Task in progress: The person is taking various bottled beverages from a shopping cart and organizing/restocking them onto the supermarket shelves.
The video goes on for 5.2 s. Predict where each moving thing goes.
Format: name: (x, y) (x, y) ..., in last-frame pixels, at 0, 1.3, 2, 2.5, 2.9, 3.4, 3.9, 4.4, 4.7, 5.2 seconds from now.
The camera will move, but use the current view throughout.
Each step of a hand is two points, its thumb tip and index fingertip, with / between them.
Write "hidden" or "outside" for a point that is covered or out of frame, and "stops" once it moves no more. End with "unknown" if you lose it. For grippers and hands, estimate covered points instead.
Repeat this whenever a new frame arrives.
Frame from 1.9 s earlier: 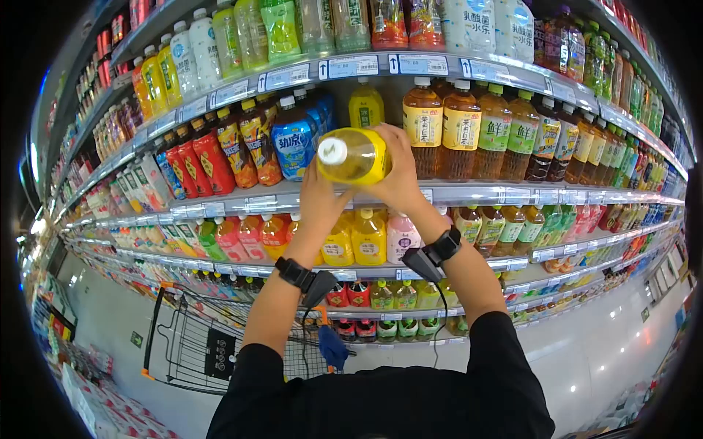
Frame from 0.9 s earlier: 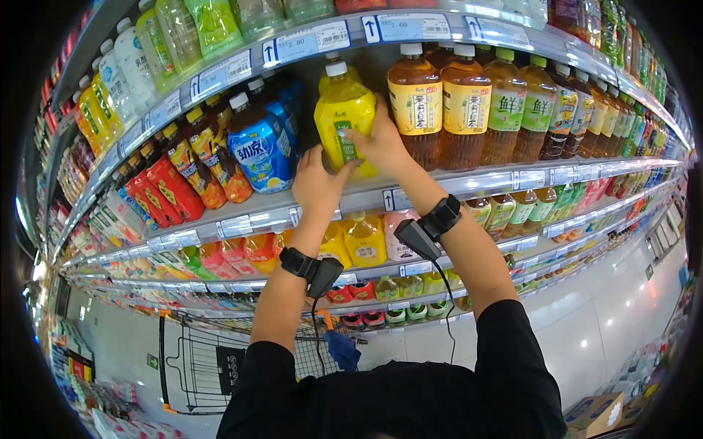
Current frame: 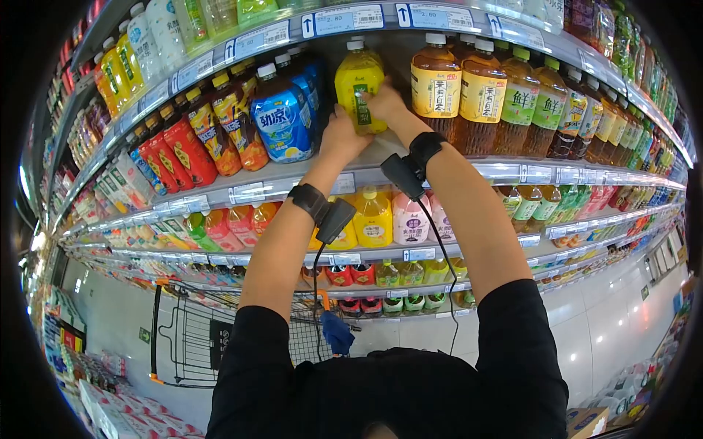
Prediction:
blue-label iced tea bottle: hidden hidden hidden (267, 349) (267, 349) (267, 349) (269, 350) (272, 351) (250, 345) (238, 324)
left hand: (371, 135)/(344, 110) (378, 137)/(339, 103) (356, 133)/(344, 112) (343, 321)/(339, 308) (279, 368)/(268, 364) (243, 364)/(241, 364) (246, 360)/(242, 360) (254, 360)/(251, 357) (250, 362)/(234, 350) (231, 339)/(213, 318)
right hand: (361, 95)/(385, 80) (355, 98)/(383, 91) (385, 166)/(385, 138) (366, 230)/(368, 216) (298, 369)/(288, 362) (263, 368)/(260, 361) (248, 353)/(248, 342) (251, 351)/(251, 350) (225, 342)/(227, 340) (196, 319)/(199, 313)

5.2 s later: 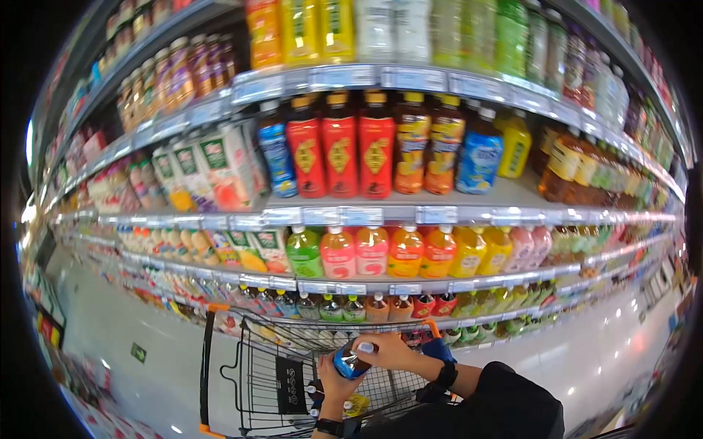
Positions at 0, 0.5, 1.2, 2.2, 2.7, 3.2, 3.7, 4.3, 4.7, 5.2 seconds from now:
blue-label iced tea bottle: (353, 359) (418, 311) (498, 305) (460, 204) (461, 205) (486, 209) (530, 228) (511, 177) (505, 170) (504, 175)
left hand: (366, 374)/(337, 353) (460, 339)/(430, 289) (539, 313)/(538, 268) (490, 208)/(479, 169) (488, 203)/(485, 165) (517, 218)/(525, 180) (574, 252)/(564, 199) (535, 198)/(526, 159) (531, 192)/(515, 157) (532, 192)/(508, 162)
right hand: (357, 355)/(356, 348) (458, 343)/(461, 301) (523, 307)/(513, 275) (506, 200)/(521, 170) (503, 196)/(517, 167) (515, 201)/(528, 175) (575, 246)/(578, 202) (534, 193)/(540, 166) (526, 195)/(521, 167) (529, 137)/(532, 122)

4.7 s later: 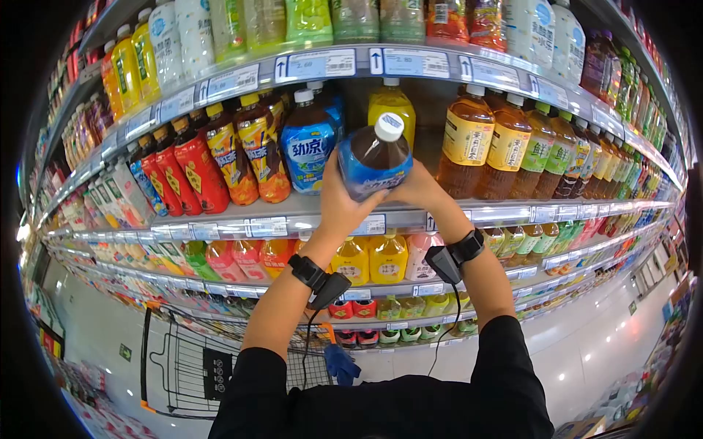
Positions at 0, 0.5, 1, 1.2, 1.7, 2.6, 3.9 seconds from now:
yellow pear drink bottle: (391, 112) (385, 116) (387, 118) (387, 118) (388, 121) (392, 122) (394, 126)
blue-label iced tea bottle: (375, 160) (362, 168) (364, 173) (365, 174) (372, 181) (376, 182) (365, 179)
left hand: (382, 192)/(341, 148) (381, 193)/(330, 156) (377, 198)/(329, 157) (376, 199)/(331, 157) (374, 201)/(339, 160) (374, 199)/(344, 160) (369, 200)/(333, 159)
right hand: (378, 197)/(377, 156) (392, 112)/(398, 89) (366, 76)/(374, 52) (377, 67)/(386, 47) (388, 57)/(398, 38) (394, 60)/(401, 43) (336, 95)/(342, 77)

